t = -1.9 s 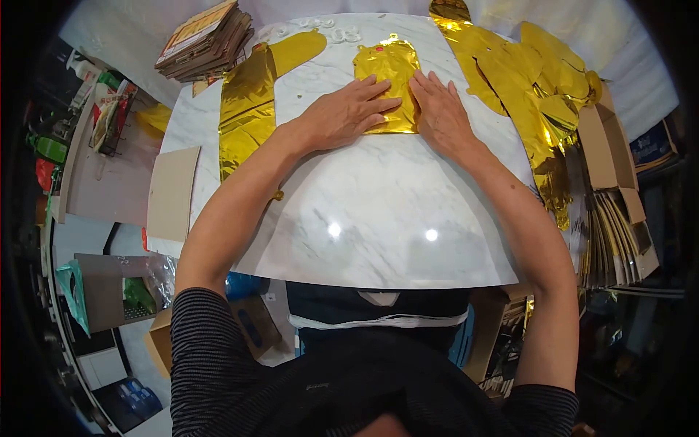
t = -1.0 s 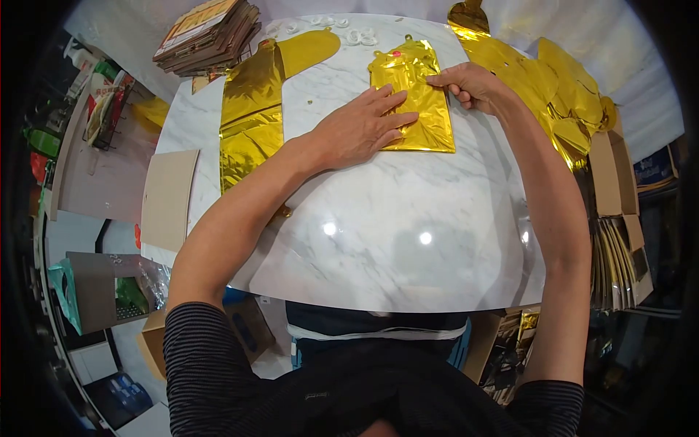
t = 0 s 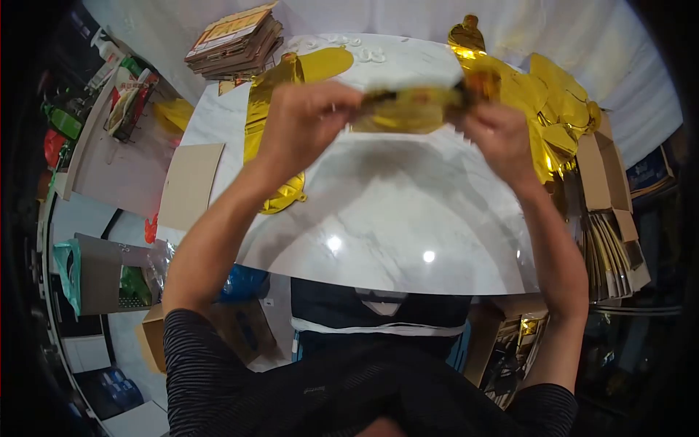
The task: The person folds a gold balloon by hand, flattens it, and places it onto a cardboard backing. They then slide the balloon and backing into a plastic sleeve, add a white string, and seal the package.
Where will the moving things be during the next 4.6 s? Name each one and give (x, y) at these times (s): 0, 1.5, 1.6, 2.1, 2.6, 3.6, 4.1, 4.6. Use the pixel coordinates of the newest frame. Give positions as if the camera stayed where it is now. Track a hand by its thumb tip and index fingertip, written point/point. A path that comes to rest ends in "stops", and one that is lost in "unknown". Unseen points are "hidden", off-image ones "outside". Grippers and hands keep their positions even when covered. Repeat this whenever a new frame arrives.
gold foil balloon: (406, 107) (390, 237) (389, 238) (386, 239) (386, 238) (388, 233) (394, 229) (391, 235)
left hand: (356, 113)/(363, 108) (357, 271)/(350, 239) (358, 269)/(349, 235) (360, 269)/(347, 231) (357, 272)/(343, 234) (400, 318)/(412, 263) (398, 316)/(416, 262) (354, 218)/(359, 174)
right hand: (452, 123)/(452, 122) (429, 257)/(440, 260) (428, 256)/(440, 261) (424, 252)/(434, 254) (424, 252)/(436, 256) (424, 251)/(435, 256) stops

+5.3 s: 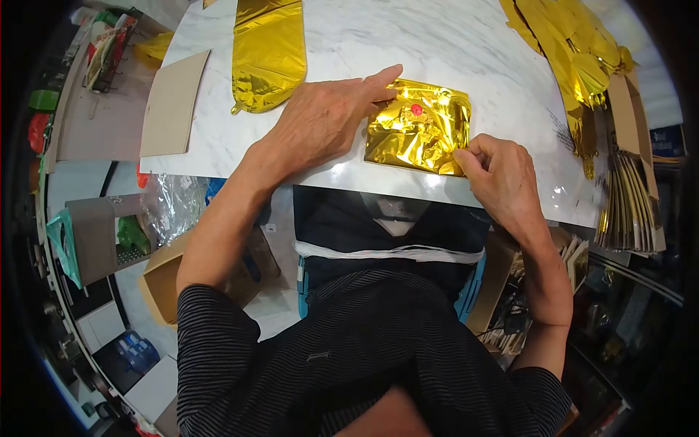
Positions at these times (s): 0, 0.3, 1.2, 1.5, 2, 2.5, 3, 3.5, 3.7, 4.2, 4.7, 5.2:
left hand: (370, 107)/(398, 65) (380, 118)/(407, 72) (426, 231)/(450, 151) (387, 185)/(412, 117) (359, 164)/(367, 115) (367, 151)/(365, 115) (378, 156)/(378, 100) (420, 240)/(447, 157) (420, 238)/(447, 157) (420, 236)/(446, 155) (424, 231)/(450, 161) (415, 231)/(447, 161)
right hand: (463, 152)/(476, 162) (462, 152)/(475, 161) (459, 152)/(474, 164) (460, 152)/(472, 163) (462, 153)/(477, 168) (463, 152)/(476, 166) (462, 152)/(475, 161) (463, 151)/(474, 164) (463, 150)/(475, 163) (466, 164)/(469, 177) (461, 165)/(476, 175) (486, 159)/(484, 144)

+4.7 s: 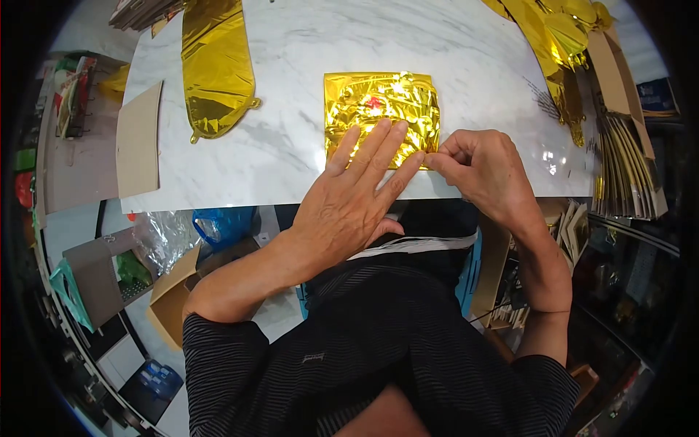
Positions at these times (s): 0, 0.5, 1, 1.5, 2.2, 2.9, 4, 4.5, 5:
gold foil balloon: (381, 117) (382, 116) (379, 115) (376, 115) (379, 118) (375, 118) (389, 145) (404, 161) (402, 126)
left hand: (403, 232)/(419, 155) (394, 233)/(416, 155) (392, 230)/(416, 158) (389, 230)/(416, 159) (398, 235)/(406, 149) (406, 229)/(393, 138) (357, 142)/(374, 147) (380, 160)/(389, 165) (365, 157)/(360, 137)
right hand: (433, 156)/(452, 163) (458, 147)/(454, 131) (446, 163)/(425, 125) (401, 203)/(410, 110) (427, 203)/(426, 154) (433, 172)/(421, 141) (477, 118)/(414, 111) (411, 160)/(398, 133) (405, 119)/(393, 100)

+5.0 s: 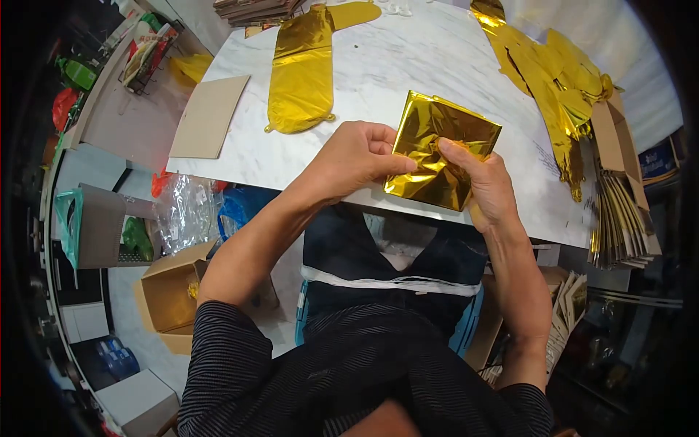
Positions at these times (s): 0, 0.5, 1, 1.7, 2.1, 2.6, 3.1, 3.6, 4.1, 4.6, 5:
gold foil balloon: (441, 151) (419, 121) (408, 120) (399, 124) (498, 115) (570, 156) (523, 134) (513, 139) (513, 138) (523, 134) (537, 150)
cardboard backing card: (208, 117) (208, 117) (208, 117) (209, 114) (296, 96) (422, 129) (434, 142) stops
coiled white string: hidden hidden hidden hidden hidden hidden hidden hidden (377, 3) (422, 61) (448, 132)
left hand: (414, 164)/(410, 155) (397, 126)/(393, 111) (245, 102)/(236, 80) (176, 121)/(172, 123) (230, 78)/(230, 79) (404, 66)/(398, 65) (411, 104)/(400, 92) (391, 7)/(374, 12) (371, 4)/(363, 9) (411, 53)/(403, 58) (430, 117)/(426, 107)
right hand: (445, 143)/(437, 134) (420, 117)/(417, 112) (413, 118)/(416, 109) (406, 122)/(409, 115) (509, 116)/(504, 101) (570, 159)/(575, 153) (530, 140)/(538, 129) (514, 148)/(519, 140) (514, 148)/(518, 140) (527, 139)/(531, 133) (542, 153)/(546, 147)

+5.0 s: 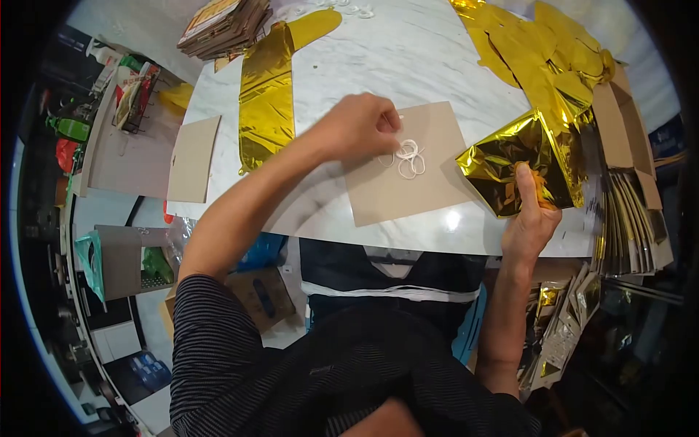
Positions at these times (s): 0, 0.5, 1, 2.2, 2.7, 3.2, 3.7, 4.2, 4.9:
gold foil balloon: (519, 164) (489, 158) (428, 165) (419, 196) (414, 209) (426, 227) (469, 241) (494, 237) (500, 240)
cardboard backing card: (406, 164) (411, 168) (411, 176) (413, 197) (410, 203) (422, 220) (465, 232) (487, 229) (493, 230)
left hand: (390, 141)/(387, 128) (387, 149)/(368, 125) (377, 155)/(357, 154) (396, 198)/(397, 181) (391, 209)/(391, 189) (402, 223)/(403, 199) (430, 264)/(431, 225) (433, 259)/(467, 233) (432, 303)/(456, 284)
right hand: (524, 168)/(530, 158) (496, 158)/(493, 150) (426, 161)/(433, 159) (415, 193)/(420, 187) (448, 199)/(450, 216) (457, 235)/(459, 217) (474, 255)/(476, 236) (502, 253)/(502, 236) (507, 256)/(510, 240)

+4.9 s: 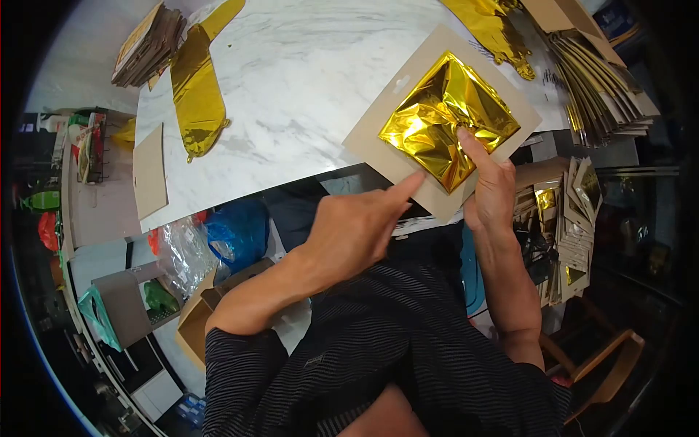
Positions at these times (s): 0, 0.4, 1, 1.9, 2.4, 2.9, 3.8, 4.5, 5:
gold foil balloon: (449, 121) (443, 131) (567, 192) (546, 187) (533, 191) (523, 183) (533, 195) (507, 135) (473, 158)
cardboard backing card: (443, 122) (440, 131) (562, 189) (543, 182) (530, 186) (519, 178) (530, 189) (505, 134) (470, 161)
clear plastic sleeve: (511, 79) (511, 79) (511, 79) (486, 83) (455, 80) (451, 79) (510, 78) (386, 107) (388, 96)
left hand: (398, 210)/(412, 175) (392, 154)/(362, 102) (491, 96)/(490, 81) (473, 75)/(475, 69) (434, 69)/(444, 58) (458, 89)/(454, 84) (521, 62)/(520, 57) (401, 116)/(403, 100) (424, 98)/(421, 92)
right hand: (463, 134)/(462, 121) (459, 144)/(458, 127) (570, 210)/(578, 196) (550, 203)/(561, 185) (539, 205)/(549, 187) (531, 197)/(538, 179) (539, 209)/(546, 192) (516, 157)/(521, 147) (484, 170)/(491, 153)

